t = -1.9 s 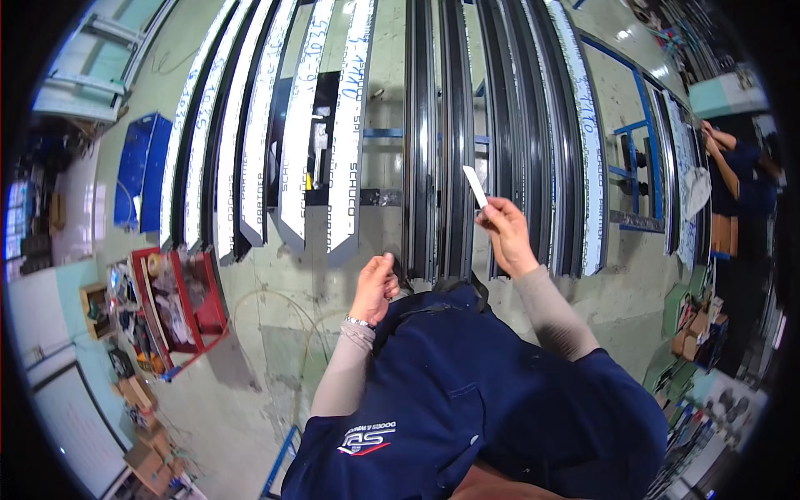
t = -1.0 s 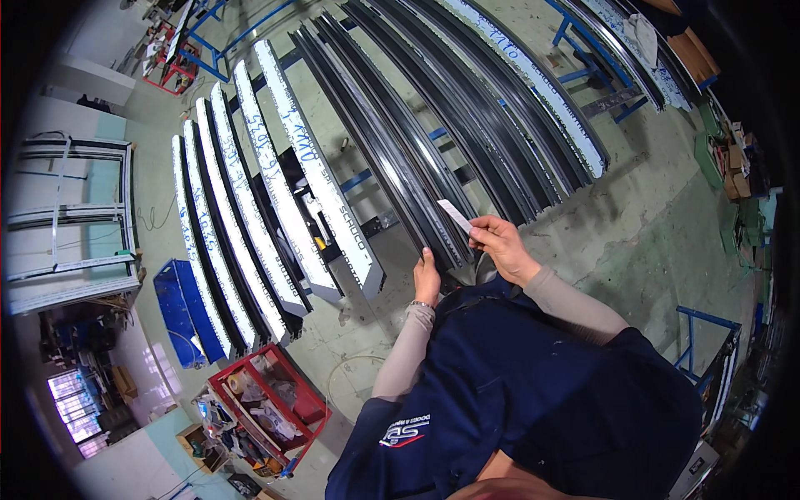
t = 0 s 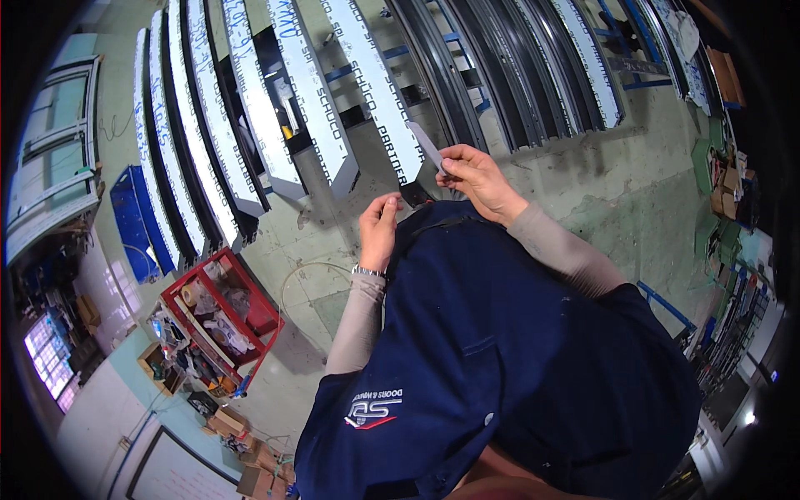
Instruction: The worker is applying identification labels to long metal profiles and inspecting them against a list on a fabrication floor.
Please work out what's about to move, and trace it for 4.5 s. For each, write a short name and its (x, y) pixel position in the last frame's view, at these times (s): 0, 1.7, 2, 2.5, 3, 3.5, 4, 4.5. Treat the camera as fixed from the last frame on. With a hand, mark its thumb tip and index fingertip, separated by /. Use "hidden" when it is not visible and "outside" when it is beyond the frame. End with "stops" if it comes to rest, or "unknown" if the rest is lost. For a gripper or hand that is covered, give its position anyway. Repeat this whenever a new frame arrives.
silver utility knife blade: (428, 147) (344, 132) (332, 120) stops
right hand: (446, 160)/(438, 155) (366, 135)/(362, 133) (352, 120)/(347, 119) stops

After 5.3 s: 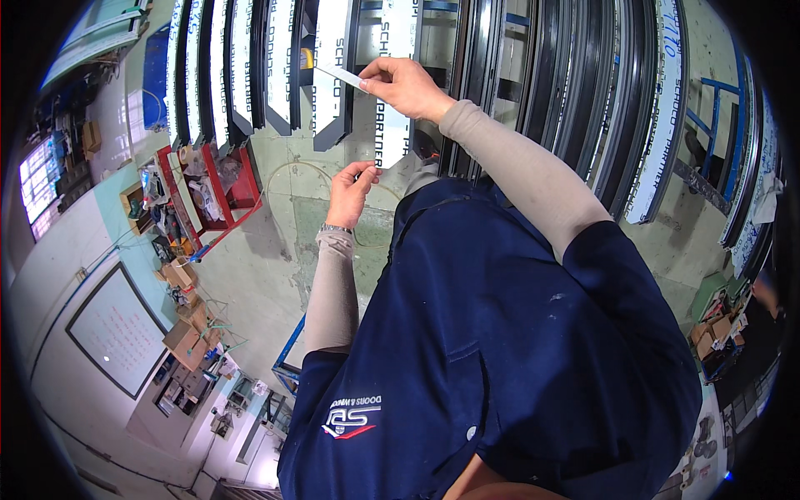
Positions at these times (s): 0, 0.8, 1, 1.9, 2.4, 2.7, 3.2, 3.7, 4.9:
left hand: (373, 168)/(377, 164) (373, 169)/(376, 167) (372, 167)/(377, 165) (375, 168)/(372, 172) (375, 171)/(371, 175) (374, 169)/(370, 173) (375, 168)/(371, 172) (365, 176)/(362, 176) (377, 171)/(367, 165)

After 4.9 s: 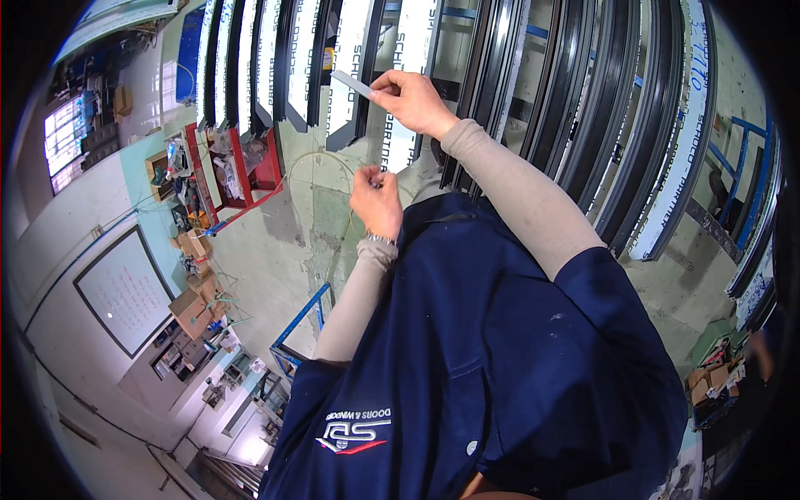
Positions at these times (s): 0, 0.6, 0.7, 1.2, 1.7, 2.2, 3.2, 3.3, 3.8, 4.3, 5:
silver utility knife blade: (354, 84) (353, 84) (353, 83) (356, 78) (399, 118) (409, 138) (416, 142) stops
long dark profile with white film: (418, 32) (415, 34) (416, 35) (417, 36) (404, 17) stops
left hand: (384, 176)/(376, 170) (381, 172)/(374, 175) (382, 171)/(374, 176) (360, 147)/(364, 147) (399, 125)/(409, 131) (394, 146)/(392, 139) (402, 150)/(397, 142) stops
right hand: (372, 96)/(374, 91) (372, 95)/(374, 89) (372, 95)/(374, 91) (372, 92)/(375, 87) (419, 144)/(418, 145) (393, 178)/(398, 170) (391, 172)/(397, 169) (393, 171)/(399, 171) (389, 176)/(397, 169) (399, 173)/(403, 169) (406, 173)/(407, 166)

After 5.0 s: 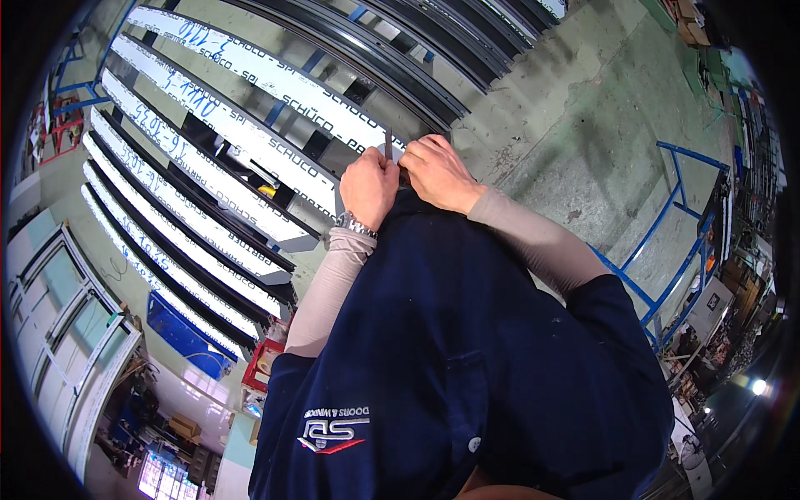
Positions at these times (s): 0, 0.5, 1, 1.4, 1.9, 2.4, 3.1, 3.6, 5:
silver utility knife blade: (389, 147) (392, 145) (378, 142) (284, 157) (287, 194) (319, 110) (390, 72) (388, 72) (426, 106)
long dark profile with white film: (338, 37) (338, 37) (338, 37) (338, 37) (286, 12) (307, 34) (298, 30) stops
small black rubber scraps: hidden hidden (361, 155) (299, 167) (312, 210) hidden hidden hidden hidden
left hand: (389, 164)/(380, 169) (390, 166)/(384, 169) (332, 132)/(348, 132) (273, 146)/(281, 150) (287, 189)/(302, 195) (318, 115)/(334, 118) (394, 76)/(399, 87) (393, 77)/(398, 89) (428, 118)/(414, 125)
right hand: (410, 169)/(405, 163) (415, 50)/(414, 45) (385, 164)/(384, 153) (424, 103)/(433, 70) (407, 107)/(430, 79) (463, 126)/(461, 110) (456, 139)/(458, 135) (451, 128)/(452, 123) (446, 137)/(447, 132)

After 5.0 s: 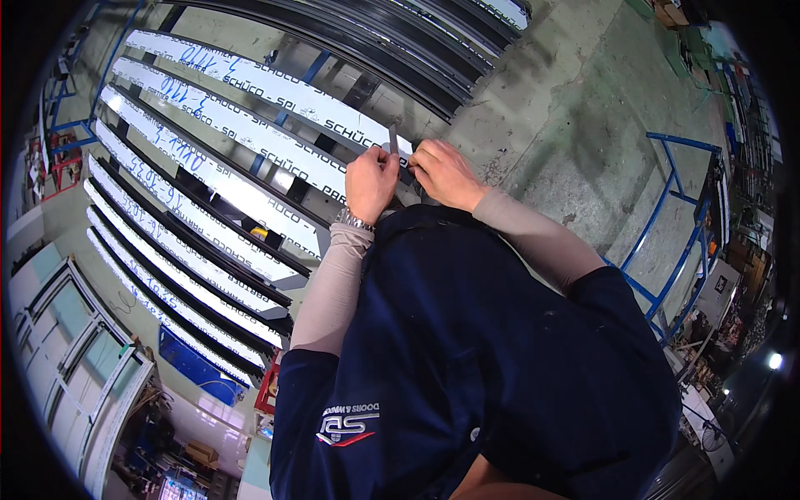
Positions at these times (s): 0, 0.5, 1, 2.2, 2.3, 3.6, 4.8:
silver utility knife blade: (394, 142) (392, 144) (350, 151) (373, 131) (375, 132) (379, 137) (386, 137)
left hand: (396, 155)/(385, 162) (395, 158)/(384, 165) (347, 149)/(358, 154) (372, 142)/(373, 151) (376, 141)/(374, 150) (374, 139)/(367, 153) (386, 133)/(367, 147)
right hand: (415, 171)/(416, 166) (410, 155)/(411, 150) (437, 75)/(437, 75) (410, 139)/(413, 136) (410, 137)/(414, 134) (390, 156)/(385, 157) (410, 164)/(409, 168)

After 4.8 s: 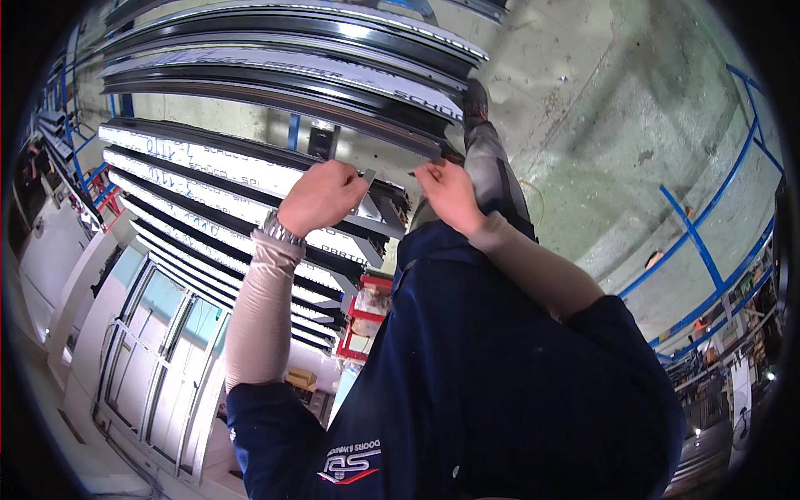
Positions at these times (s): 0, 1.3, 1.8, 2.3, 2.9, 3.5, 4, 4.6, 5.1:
silver utility knife blade: (368, 180) (299, 267) (308, 260) (307, 119) (265, 75) (267, 72) (264, 71) (265, 90) (292, 73)
long dark profile with white film: (221, 156) (208, 177) stops
long dark profile with white film: (281, 92) (207, 89) (225, 122) (212, 127) (223, 110) (222, 112) (221, 114) (211, 112) (211, 104)
left hand: (363, 182)/(350, 197) (304, 272)/(316, 279) (299, 263)/(314, 267) (309, 134)/(328, 126) (269, 85)/(281, 80) (274, 81)/(287, 80) (276, 81)/(287, 81) (264, 95)/(280, 93) (301, 85)/(319, 90)
right hand: (420, 175)/(421, 177) (414, 137)/(405, 105) (451, 146)/(444, 126) (437, 170)/(441, 166) (451, 176)/(454, 171) (440, 172)/(446, 166) (447, 169)/(446, 160) (424, 176)/(422, 165) (447, 159)/(443, 147)

